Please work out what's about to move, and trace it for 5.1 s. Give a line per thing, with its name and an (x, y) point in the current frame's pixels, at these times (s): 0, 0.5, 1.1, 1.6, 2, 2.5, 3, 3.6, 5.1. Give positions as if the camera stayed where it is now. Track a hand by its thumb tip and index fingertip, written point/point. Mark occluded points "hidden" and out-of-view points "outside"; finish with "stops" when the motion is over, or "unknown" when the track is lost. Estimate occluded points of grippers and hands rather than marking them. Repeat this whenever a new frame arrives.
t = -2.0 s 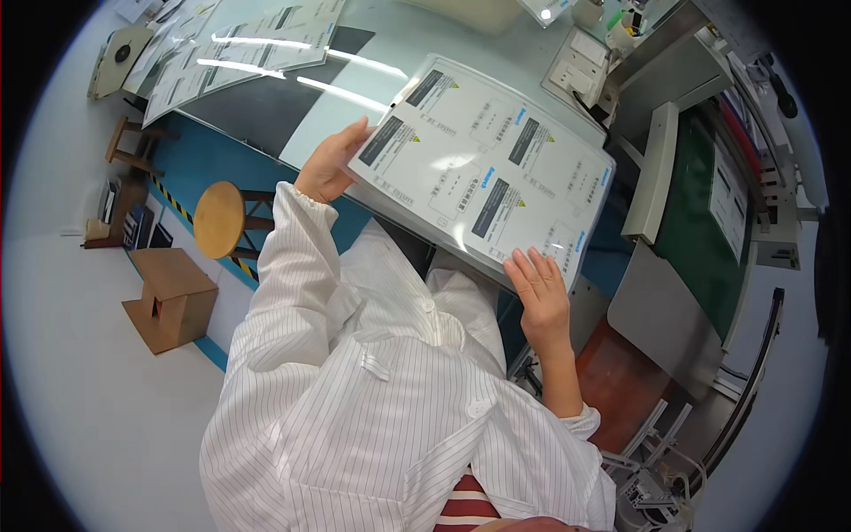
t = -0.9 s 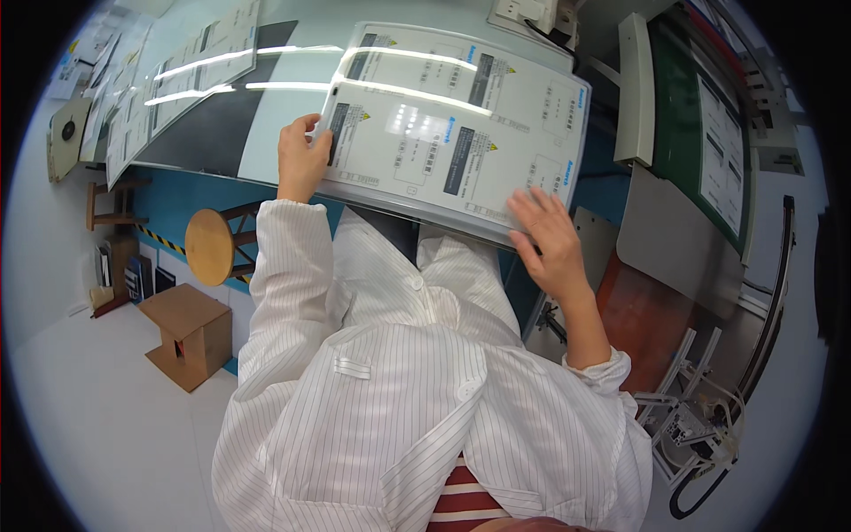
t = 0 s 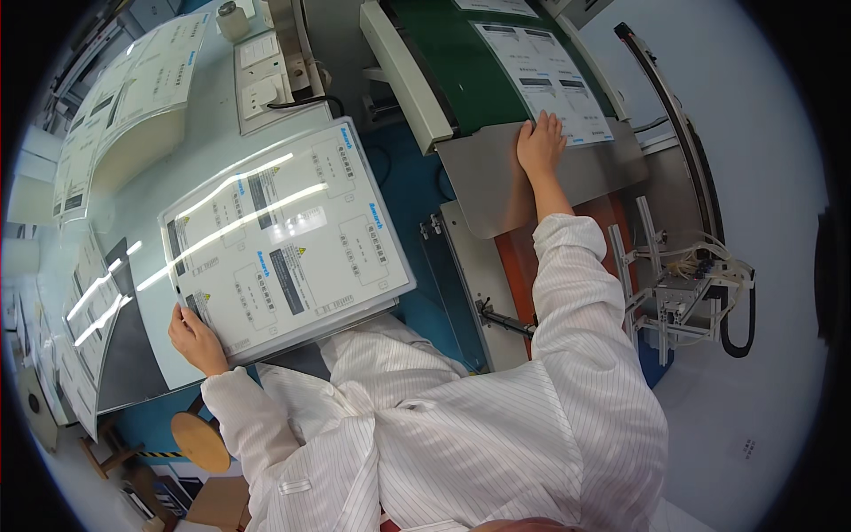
glossy printed label sheet: (543, 80) (560, 107) (537, 163) (425, 207) (251, 290) (269, 260) (276, 248) (286, 237) (286, 237)
glossy printed label sheet: (497, 5) (497, 5) (497, 5) (497, 5) (497, 5) (497, 5) (497, 5) (497, 5) (558, 146)
left hand: (184, 310)/(178, 305) (184, 311)/(178, 305) (186, 306)/(178, 301) (186, 308)/(176, 303) (180, 327)/(193, 313) (203, 341)/(197, 338) (204, 340)/(199, 339) (194, 301)/(186, 298) (194, 299)/(185, 297)
right hand: (528, 122)/(545, 111) (531, 120)/(550, 110) (492, 223)/(522, 182) (515, 229)/(493, 191) (378, 308)/(349, 313) (380, 299)/(348, 301) (377, 304)/(348, 299) (501, 153)/(517, 130) (516, 194)/(536, 168)

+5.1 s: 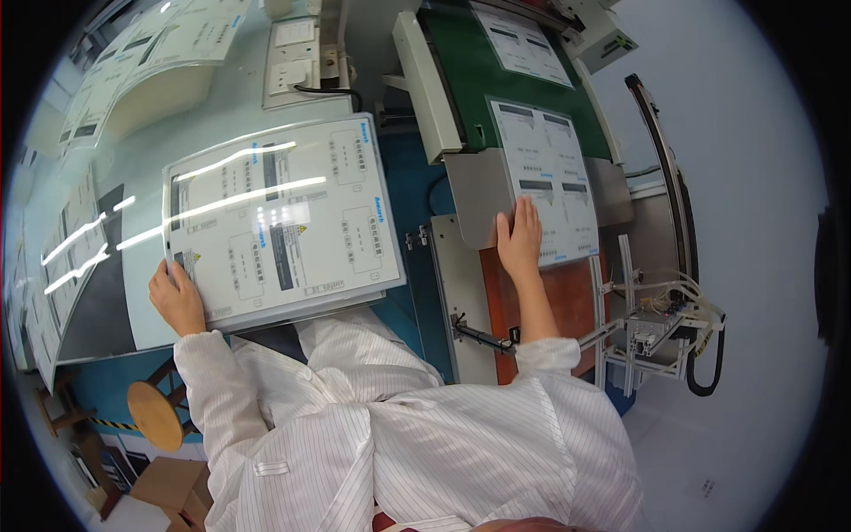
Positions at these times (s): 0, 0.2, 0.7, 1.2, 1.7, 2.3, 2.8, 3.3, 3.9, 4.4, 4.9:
glossy printed label sheet: (549, 180) (540, 188) (396, 130) (255, 242) (268, 220) (278, 215) stops
glossy printed label sheet: (523, 44) (523, 44) (523, 44) (523, 44) (523, 44) (523, 44) (523, 44) (557, 112) (561, 128) (550, 169) (538, 201)
left hand: (172, 265)/(163, 262) (174, 264)/(164, 260) (171, 267)/(158, 259) (164, 283)/(164, 273) (169, 257)/(163, 245) (173, 257)/(166, 244) (167, 261)/(164, 252) (160, 262)/(159, 257) (161, 261)/(159, 256) stops
right hand: (501, 218)/(524, 197) (491, 251)/(515, 214) (449, 252)/(419, 220) (361, 291)/(330, 290) (351, 295)/(324, 288) (377, 286)/(345, 277) (515, 166)/(531, 153) (535, 153)/(548, 144) (536, 152)/(551, 147) (497, 202)/(523, 187) (487, 248)/(489, 217)

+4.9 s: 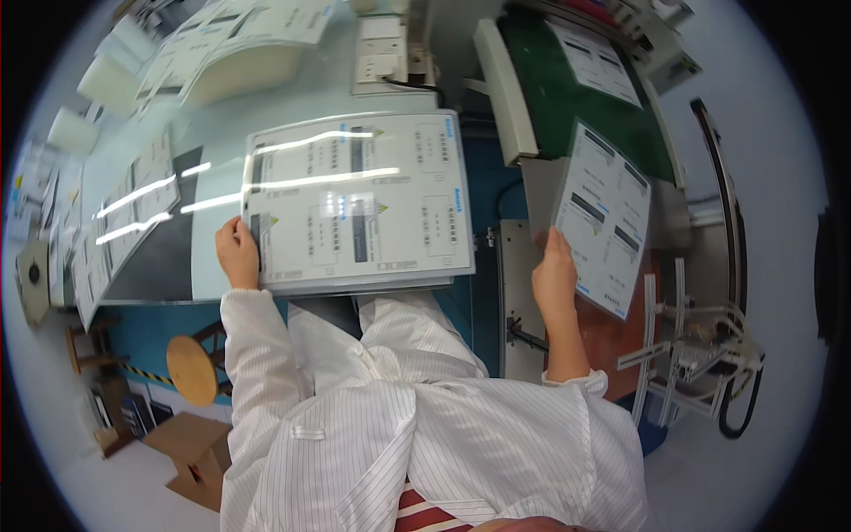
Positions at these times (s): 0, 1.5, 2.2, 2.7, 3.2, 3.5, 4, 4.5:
glossy printed label sheet: (602, 217) (360, 198) (366, 196) (366, 196) (366, 196) (366, 196) (366, 196) hidden
glossy printed label sheet: (594, 61) (594, 61) (594, 61) (627, 145) (627, 175) (614, 195) (597, 194) (364, 197)
left hand: (240, 223)/(239, 218) (258, 282)/(250, 274) (250, 268)/(236, 264) (249, 230)/(237, 224) unknown
right hand: (551, 256)/(556, 227) (470, 275)/(454, 265) (504, 243)/(492, 229) (604, 190)/(619, 181) (598, 193)/(615, 186) (562, 240)/(587, 218) (574, 247)/(571, 209) (462, 279)/(439, 274)

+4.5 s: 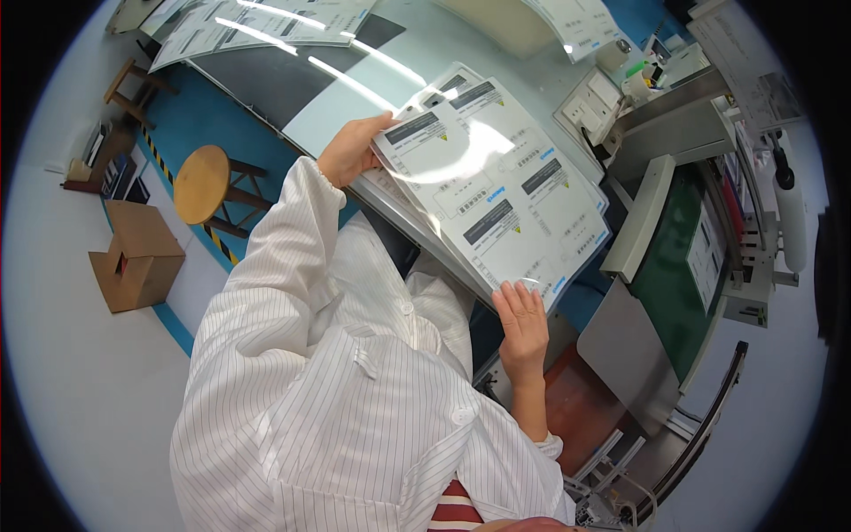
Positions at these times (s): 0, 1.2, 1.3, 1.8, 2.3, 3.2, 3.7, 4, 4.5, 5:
glossy printed label sheet: (705, 259) (705, 259) (705, 259) (683, 314) (678, 323) (638, 361) (610, 265) (495, 194) (481, 192) (485, 187)
left hand: (388, 108)/(406, 127) (368, 132)/(350, 122) (381, 127)/(366, 117) (373, 122)/(367, 116) (375, 118)/(368, 114) (380, 121)/(375, 117) (407, 114)/(418, 122) (378, 97)/(406, 115) (364, 162)/(361, 149) (363, 157)/(364, 142)
right hand: (512, 312)/(501, 293) (583, 302)/(597, 285) (614, 310)/(629, 299) (648, 322)/(661, 324) (654, 323)/(666, 326) (572, 360)/(604, 349) (567, 336)/(575, 295) (517, 321)/(509, 294) (529, 311)/(520, 283) (526, 311)/(519, 282)

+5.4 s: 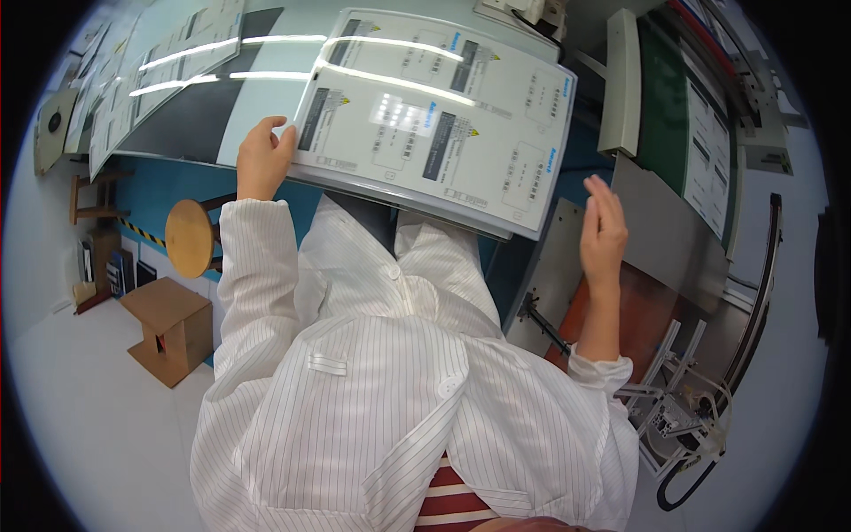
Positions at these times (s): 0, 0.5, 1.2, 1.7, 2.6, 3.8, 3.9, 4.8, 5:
glossy printed label sheet: (707, 157) (712, 184) (702, 211) (684, 235) (419, 131) (440, 114) stops
glossy printed label sheet: hidden (714, 104) (714, 104) (714, 104) (714, 104) (714, 104) (714, 104) (710, 179) (710, 180)
left hand: (293, 132)/(284, 124) (298, 113)/(292, 108) (297, 109)/(290, 104) (301, 109)/(293, 104) (291, 116)/(304, 117) (301, 114)/(291, 108) stops
right hand: (592, 202)/(588, 184) (663, 209)/(685, 215) (659, 209)/(678, 213) (604, 261)/(637, 243) (508, 240)/(485, 224) (630, 195)/(641, 181) (641, 197)/(659, 189) (677, 194)/(693, 197) (678, 199)/(693, 206)

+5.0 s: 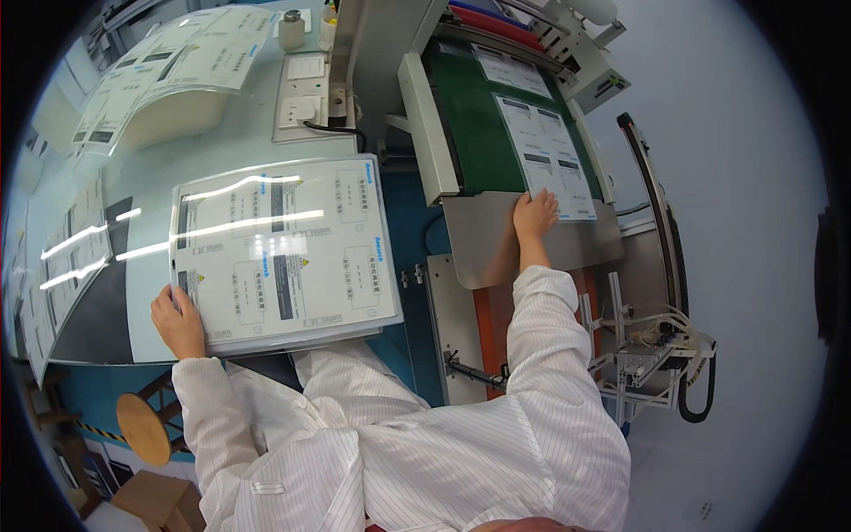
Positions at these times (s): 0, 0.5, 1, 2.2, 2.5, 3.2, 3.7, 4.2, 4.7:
glossy printed label sheet: (548, 154) (546, 151) (547, 150) (264, 255) (272, 253) (275, 251) (286, 232) (289, 202) (299, 175)
left hand: (177, 290)/(168, 288) (178, 290)/(169, 287) (181, 292)/(172, 289) (187, 305)/(185, 298) (185, 305)/(177, 295) (185, 301)/(175, 287) (181, 279)/(179, 276) (190, 275)/(187, 272) (195, 267)/(191, 263)
right hand: (527, 192)/(546, 187) (528, 188)/(541, 185) (531, 181)/(536, 177) (375, 315)/(347, 310) (369, 314)/(342, 300) (361, 318)/(340, 298) (335, 268)/(337, 227) (346, 244)/(363, 210) (361, 223)/(374, 193)

